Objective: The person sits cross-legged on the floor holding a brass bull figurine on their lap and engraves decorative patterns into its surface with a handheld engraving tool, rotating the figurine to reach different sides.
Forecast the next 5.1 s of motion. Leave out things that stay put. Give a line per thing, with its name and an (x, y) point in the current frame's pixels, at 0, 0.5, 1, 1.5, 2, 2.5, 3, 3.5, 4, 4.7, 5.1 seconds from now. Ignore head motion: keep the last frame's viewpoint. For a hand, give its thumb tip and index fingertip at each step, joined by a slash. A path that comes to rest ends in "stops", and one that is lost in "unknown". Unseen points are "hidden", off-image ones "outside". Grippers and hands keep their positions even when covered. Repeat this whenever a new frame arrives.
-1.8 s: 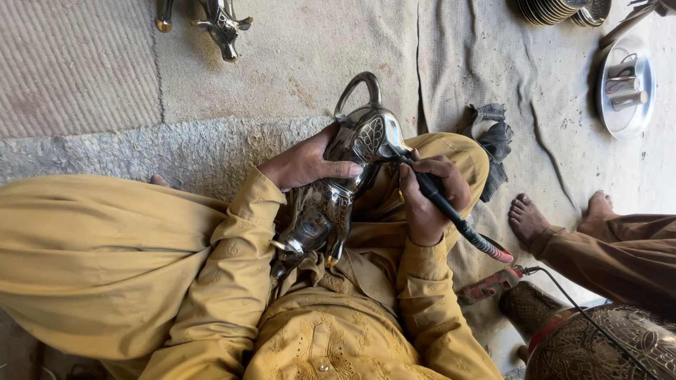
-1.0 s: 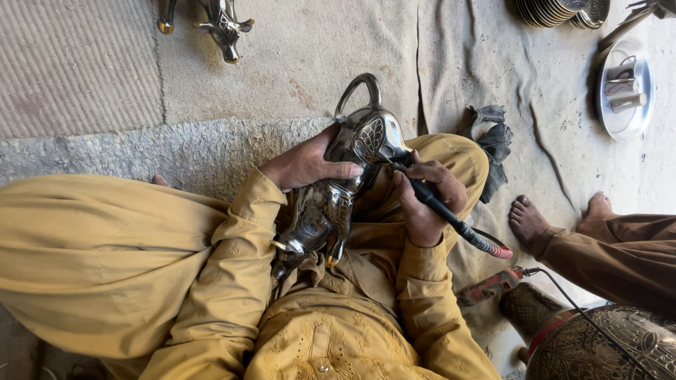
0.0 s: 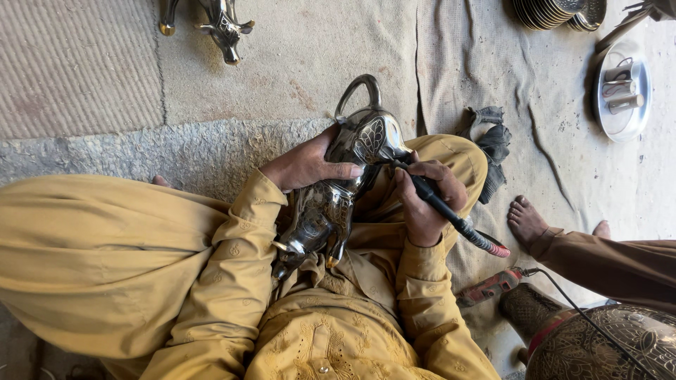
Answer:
engraved brass bull figurine: (340, 184) (341, 183) (339, 184) (340, 182) (340, 182) (340, 183) (341, 182) (340, 182) (340, 183) (344, 185) (347, 198)
black pen-shaped engraving tool: (435, 202) (441, 200) (444, 206) (436, 198) (442, 203) (438, 199) (441, 200) (445, 201) (434, 200) (445, 207) (457, 220)
left hand: (359, 173)/(361, 130) (359, 171)/(361, 130) (357, 172)/(360, 129) (358, 171)/(360, 129) (358, 171)/(361, 128) (358, 171)/(360, 129) (358, 171)/(361, 129) (358, 171)/(361, 130) (357, 171)/(358, 129) (361, 175)/(361, 129) (372, 197)/(369, 131)
right hand: (401, 169)/(413, 171) (405, 166)/(416, 170) (408, 169)/(418, 176) (401, 167)/(411, 167) (407, 171)/(417, 175) (402, 167)/(412, 168) (407, 166)/(417, 169) (410, 168)/(419, 174) (397, 171)/(408, 171) (408, 174)/(419, 178) (421, 183)/(432, 188)

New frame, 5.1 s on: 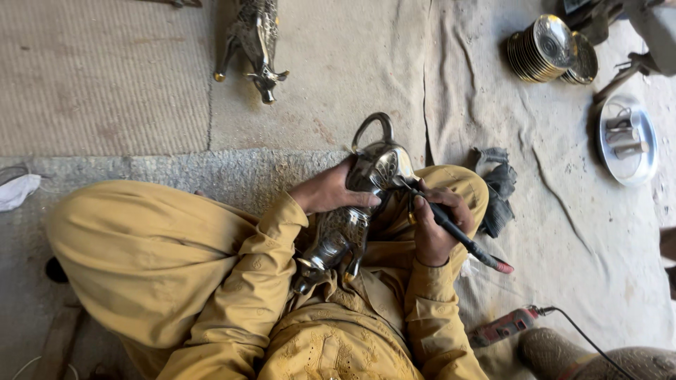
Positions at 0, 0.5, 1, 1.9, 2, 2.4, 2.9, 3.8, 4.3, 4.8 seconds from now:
engraved brass bull figurine: (356, 209) (367, 221) (370, 220) (346, 211) stops
black pen-shaped engraving tool: (451, 228) (464, 234) (463, 236) (401, 235) (404, 230) (405, 226) (401, 230) (412, 236) (414, 229) (408, 226)
left hand: (377, 205)/(378, 155) (360, 197)/(371, 188) (362, 212)/(370, 184) (336, 190)/(354, 178) (336, 188)/(354, 177) (337, 189)/(354, 177) (336, 187)/(354, 177) (333, 184)/(354, 175) stops
right hand: (419, 196)/(428, 199) (441, 210)/(447, 210) (438, 211)/(447, 212) (370, 203)/(380, 203) (373, 199)/(384, 200) (375, 196)/(387, 196) (368, 201)/(377, 198) (372, 214)/(380, 214) (380, 204)/(388, 204) (374, 199)/(382, 198)

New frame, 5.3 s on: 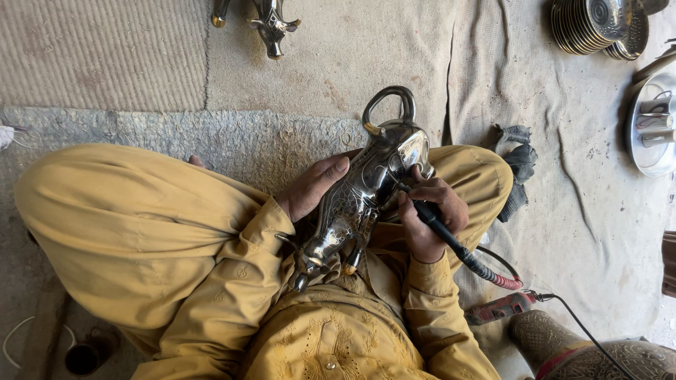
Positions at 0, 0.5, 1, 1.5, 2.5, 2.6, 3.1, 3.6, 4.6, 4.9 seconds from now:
right hand: (406, 191)/(412, 196) (406, 199)/(413, 204) (397, 206)/(405, 208) (400, 203)/(409, 204) (400, 202)/(409, 204) (399, 202)/(407, 204) (393, 203)/(402, 202) (399, 201)/(408, 204) (407, 201)/(415, 203) (404, 197)/(413, 200)

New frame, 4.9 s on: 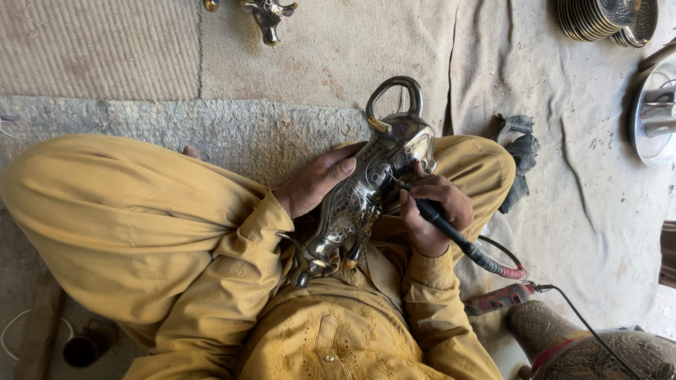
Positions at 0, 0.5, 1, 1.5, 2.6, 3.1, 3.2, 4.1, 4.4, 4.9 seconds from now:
right hand: (404, 189)/(414, 193) (404, 187)/(413, 189) (402, 190)/(411, 192) (410, 191)/(422, 193) (427, 181)/(438, 188) (422, 180)/(432, 184) (418, 179)/(430, 184) (412, 183)/(424, 185) (407, 183)/(418, 187) (407, 184)/(416, 185)

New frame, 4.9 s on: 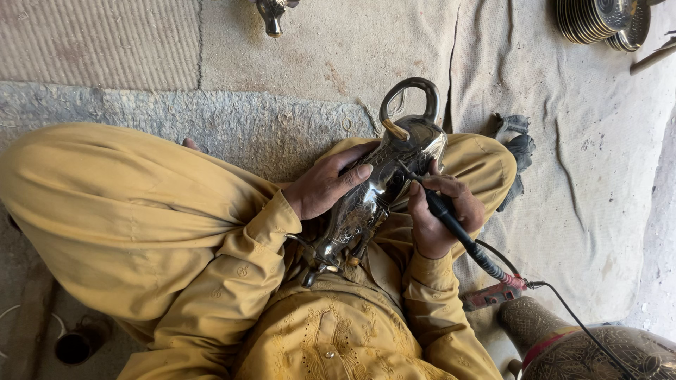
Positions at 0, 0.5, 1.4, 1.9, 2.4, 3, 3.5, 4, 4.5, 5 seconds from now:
right hand: (417, 181)/(426, 182) (409, 181)/(420, 181) (407, 185)/(416, 184) (404, 188)/(411, 184) (407, 193)/(412, 193) (408, 196)/(413, 196) (407, 200)/(414, 201) (401, 196)/(407, 195) (406, 197)/(412, 198) (415, 197)/(420, 200)

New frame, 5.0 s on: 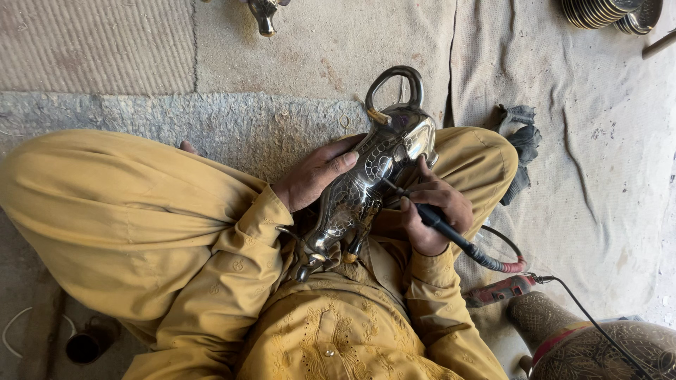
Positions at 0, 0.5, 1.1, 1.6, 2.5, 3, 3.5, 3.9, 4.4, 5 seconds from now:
engraved brass bull figurine: (361, 177) (360, 176) (361, 176) (361, 176) (363, 177) (364, 178) (365, 181) (369, 190) stops
black pen-shaped engraving tool: (441, 226) (442, 222) (443, 221) (448, 221) (442, 219) (439, 215) (441, 223) (426, 236) (430, 234) (425, 240)
left hand: (355, 155)/(372, 137) (355, 154)/(371, 137) (355, 154)/(372, 135) (357, 154)/(373, 137) (358, 158)/(376, 140) (359, 158)/(376, 142) (356, 157)/(373, 138) (359, 170)/(376, 148) stops
right hand: (408, 194)/(413, 197) (406, 191)/(413, 193) (407, 190)/(415, 192) (412, 190)/(420, 193) (409, 183)/(419, 187) (405, 182)/(415, 182) (407, 189)/(418, 188) (392, 199)/(403, 202) (398, 195)/(406, 199) (391, 206)/(399, 207)

